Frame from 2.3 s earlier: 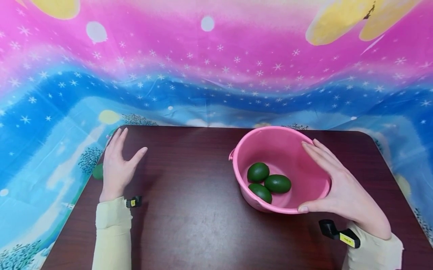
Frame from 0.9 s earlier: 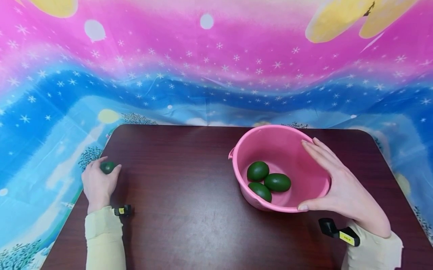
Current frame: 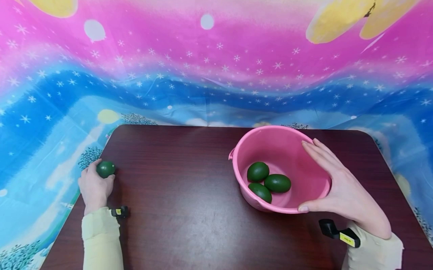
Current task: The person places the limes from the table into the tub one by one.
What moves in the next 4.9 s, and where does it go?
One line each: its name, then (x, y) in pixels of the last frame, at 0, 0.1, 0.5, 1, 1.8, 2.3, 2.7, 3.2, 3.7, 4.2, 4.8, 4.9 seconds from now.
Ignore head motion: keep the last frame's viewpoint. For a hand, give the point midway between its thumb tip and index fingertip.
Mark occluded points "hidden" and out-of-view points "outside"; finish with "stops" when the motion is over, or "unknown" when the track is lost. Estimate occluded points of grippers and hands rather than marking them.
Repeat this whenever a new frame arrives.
green lime: (106, 170) (106, 169) (106, 169) (109, 165) (113, 158) (119, 155) (122, 153) (124, 150) (127, 147) (132, 146) (138, 143) (138, 143)

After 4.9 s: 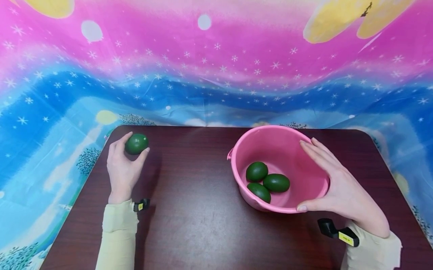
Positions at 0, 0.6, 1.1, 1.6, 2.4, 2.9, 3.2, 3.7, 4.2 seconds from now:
green lime: (137, 144) (141, 142) (144, 141) (148, 140) (161, 140) (169, 139) (176, 140) (181, 140) (187, 140)
left hand: (141, 141) (145, 139) (148, 139) (153, 137) (167, 138) (175, 138) (182, 139) (187, 139) (193, 138)

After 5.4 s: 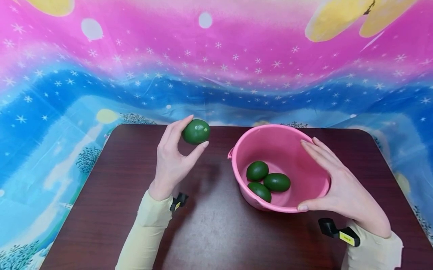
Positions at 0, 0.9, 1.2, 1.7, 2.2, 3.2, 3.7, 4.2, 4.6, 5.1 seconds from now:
green lime: (196, 132) (211, 131) (217, 131) (228, 135) (243, 140) (267, 143) (272, 146) (280, 151) (283, 151) (284, 151)
left hand: (202, 129) (218, 129) (223, 130) (235, 134) (249, 141) (275, 145) (280, 147) (288, 153) (291, 153) (293, 153)

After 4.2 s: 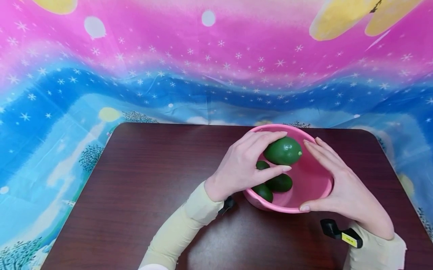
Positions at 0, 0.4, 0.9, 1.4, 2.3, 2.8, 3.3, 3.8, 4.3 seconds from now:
green lime: (283, 151) (285, 152) (287, 152) (276, 167) stops
left hand: (291, 154) (293, 153) (295, 153) (295, 146) (270, 142) (259, 142) (255, 141) (245, 136) (231, 130)
right hand: (306, 175) (306, 175) (306, 175) (307, 175) (306, 175) (305, 175) (305, 175) (302, 175) (319, 157)

